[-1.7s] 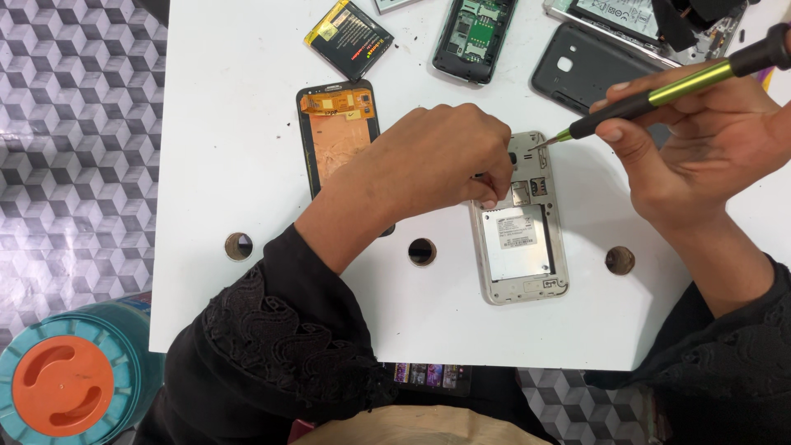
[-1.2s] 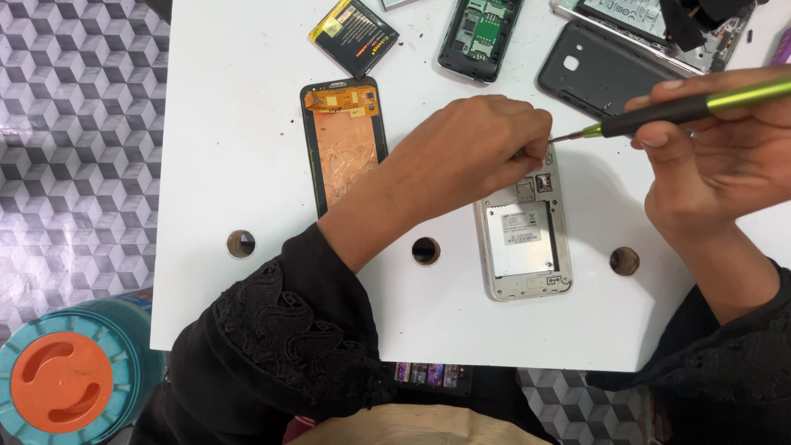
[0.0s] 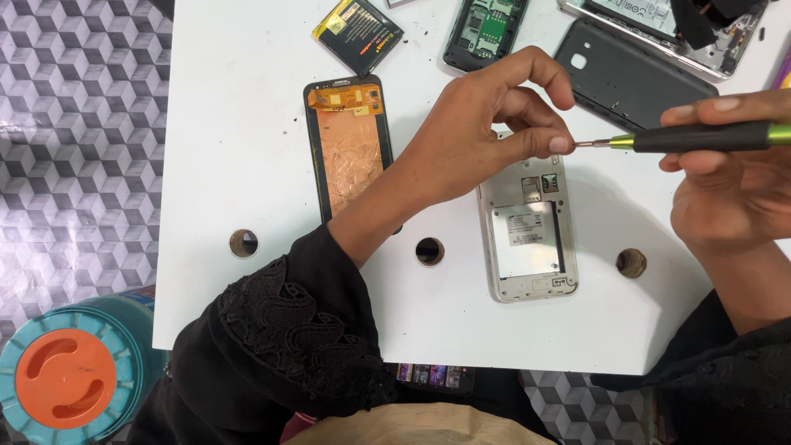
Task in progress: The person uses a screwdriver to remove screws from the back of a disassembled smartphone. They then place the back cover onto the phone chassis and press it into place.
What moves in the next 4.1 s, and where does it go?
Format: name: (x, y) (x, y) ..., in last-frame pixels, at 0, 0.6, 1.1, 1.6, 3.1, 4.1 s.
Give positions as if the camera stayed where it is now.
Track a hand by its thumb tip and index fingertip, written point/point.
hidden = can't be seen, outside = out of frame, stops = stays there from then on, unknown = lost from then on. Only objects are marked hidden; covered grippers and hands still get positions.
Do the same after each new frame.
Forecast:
green and black screwdriver: (717, 138) (720, 142) (716, 144) (718, 148) (613, 235) (555, 267)
silver smartphone chassis: (528, 218) (528, 218) (528, 218) (528, 218) (516, 169) (520, 173)
left hand: (571, 147)/(561, 108) (572, 155)/(581, 112) (571, 152)/(583, 100) (577, 153)/(588, 103) (505, 177)/(523, 95) (508, 180)/(529, 97)
right hand: (696, 137)/(709, 110) (724, 149)/(728, 134) (713, 153)/(724, 134) (724, 159)/(730, 138) (569, 257)/(568, 217) (527, 313)/(590, 265)

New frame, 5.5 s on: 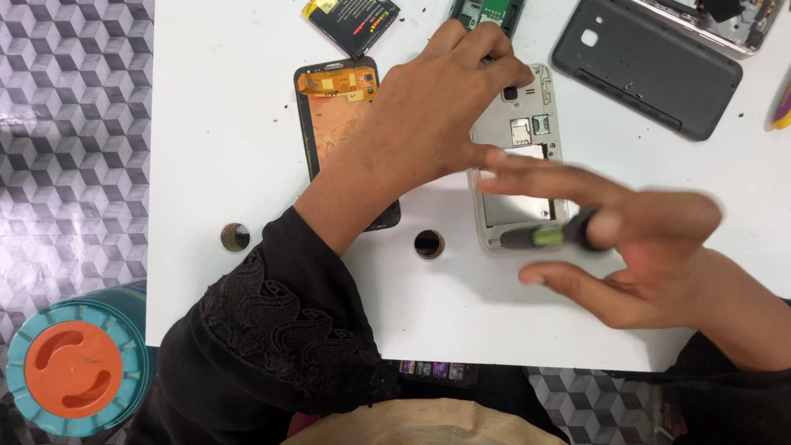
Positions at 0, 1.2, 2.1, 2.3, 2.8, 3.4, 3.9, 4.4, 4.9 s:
green and black screwdriver: (546, 236) (561, 254) (720, 108) (725, 48) (732, 18) stops
right hand: (538, 276)/(557, 230) (515, 282)/(580, 224) (641, 150)/(665, 113) (681, 93)/(703, 68) (694, 80)/(717, 53) (696, 77)/(718, 49) (696, 78)/(713, 51) stops

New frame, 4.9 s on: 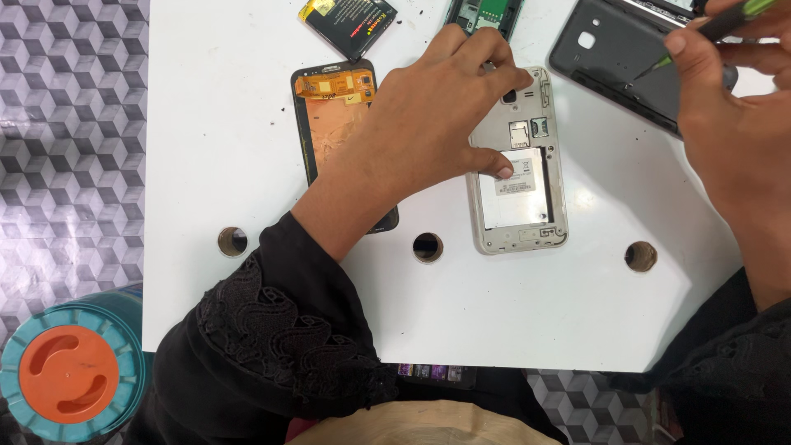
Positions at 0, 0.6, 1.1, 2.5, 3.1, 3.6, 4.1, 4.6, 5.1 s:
green and black screwdriver: (729, 20) (737, 32) (706, 79) (707, 102) (701, 115) (697, 120) (699, 122) (701, 127) (702, 133)
left hand: (503, 172)/(526, 80) (513, 167)/(529, 85) (562, 160)/(561, 141) (569, 124)/(584, 113) (571, 134)/(583, 124) (564, 142)/(566, 127) (562, 142)/(564, 127) (563, 144)/(566, 128) (549, 167)/(573, 109)
right hand: (692, 79)/(708, 49) (712, 71)/(727, 43) (663, 93)/(696, 73) (699, 129)/(738, 86) (677, 131)/(719, 105) (660, 141)/(710, 103) (658, 138)/(714, 95) (649, 136)/(704, 97) (649, 148)/(695, 109)

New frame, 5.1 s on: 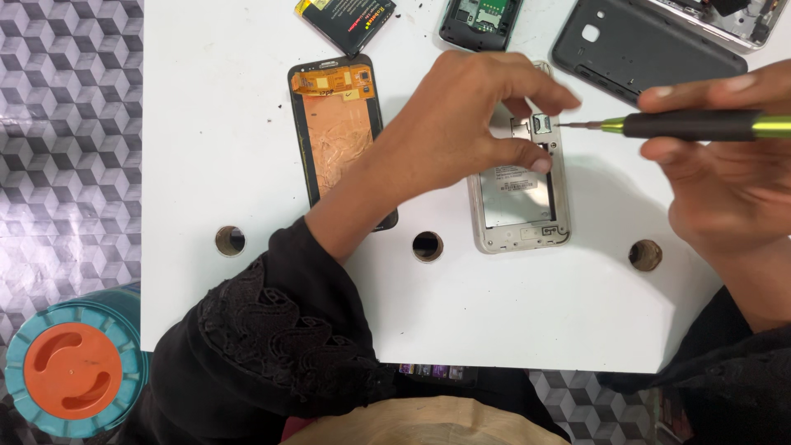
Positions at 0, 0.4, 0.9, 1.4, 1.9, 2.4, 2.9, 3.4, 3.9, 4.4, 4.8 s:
green and black screwdriver: (704, 126) (635, 249) (614, 268) (578, 280) (581, 277) (564, 267) (578, 280) (573, 280) (565, 314) (593, 259) (599, 245)
left hand: (549, 163)/(573, 104) (505, 127)/(520, 68) (504, 125)/(516, 76) (503, 126)/(515, 78) (502, 124)/(513, 80) (501, 123)/(513, 79) (505, 124)/(513, 81) (505, 122)/(514, 79) (505, 125)/(514, 76) (507, 132)/(515, 83) (506, 131)/(515, 81)
right hand: (650, 142)/(697, 102) (607, 284)/(588, 236) (640, 288)/(572, 251) (584, 306)/(554, 247) (540, 301)/(549, 261) (561, 277)/(557, 263) (529, 300)/(568, 271) (561, 296)/(557, 260) (578, 339)/(534, 272) (557, 292)/(611, 241) (553, 285)/(605, 216)

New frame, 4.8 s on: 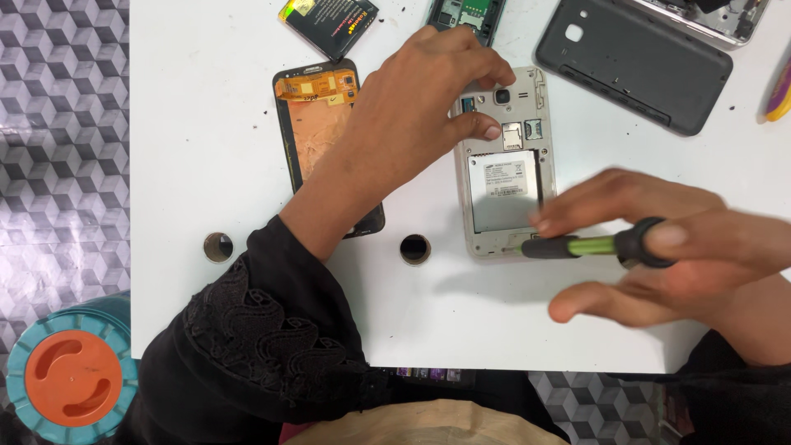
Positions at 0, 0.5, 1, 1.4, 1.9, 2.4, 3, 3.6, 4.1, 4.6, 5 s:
green and black screwdriver: (586, 246) (739, 71) (712, 22) (721, 29) (693, 69) (696, 80) (698, 90) (692, 97) (703, 98) (694, 107) (686, 113)
left hand: (495, 132)/(502, 82) (492, 136)/(497, 84) (494, 134)/(499, 85) (497, 131)/(502, 86) (544, 163)/(556, 127) (550, 164)/(544, 151) (553, 151)/(550, 150) (552, 151)/(548, 151) (555, 157)/(549, 156) (552, 165)/(548, 163) (549, 167)/(551, 162)
right hand: (543, 286)/(589, 217) (690, 99)/(690, 79) (703, 42)/(710, 26) (705, 48)/(716, 30) (655, 87)/(674, 65) (654, 96)/(678, 70) (658, 104)/(679, 80) (656, 112)/(679, 88) (671, 111)/(689, 80) (655, 121)/(675, 92) (653, 123)/(665, 89)

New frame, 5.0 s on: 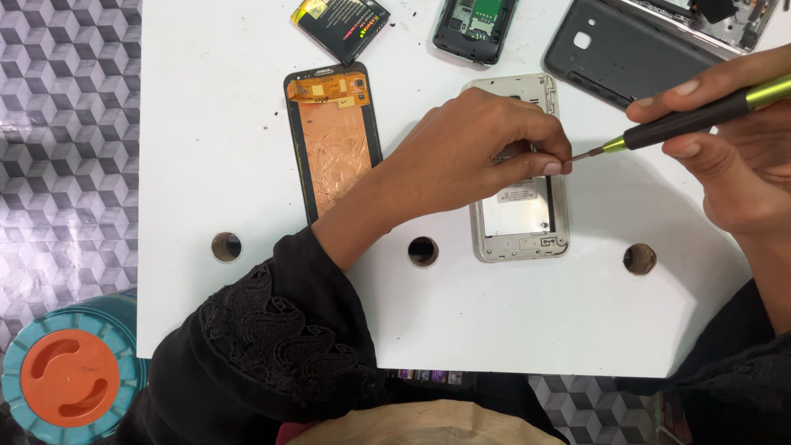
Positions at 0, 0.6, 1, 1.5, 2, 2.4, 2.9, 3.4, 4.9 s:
green and black screwdriver: (698, 120) (704, 121) (707, 122) (706, 130) (706, 141) (705, 143) (708, 142) (707, 143) (700, 195)
left hand: (559, 171)/(560, 166) (557, 169)/(557, 165) (558, 165)/(556, 163) (558, 163)/(554, 163) (554, 161)/(553, 164) (555, 157)/(557, 158) (560, 156)/(557, 159) (557, 159)/(558, 162) (561, 140)/(565, 132)
right hand: (664, 129)/(677, 95) (674, 131)/(685, 99) (673, 135)/(686, 99) (680, 135)/(691, 105) (685, 143)/(691, 116) (690, 146)/(695, 116) (699, 145)/(705, 115) (699, 148)/(702, 119) (659, 215)/(651, 186)

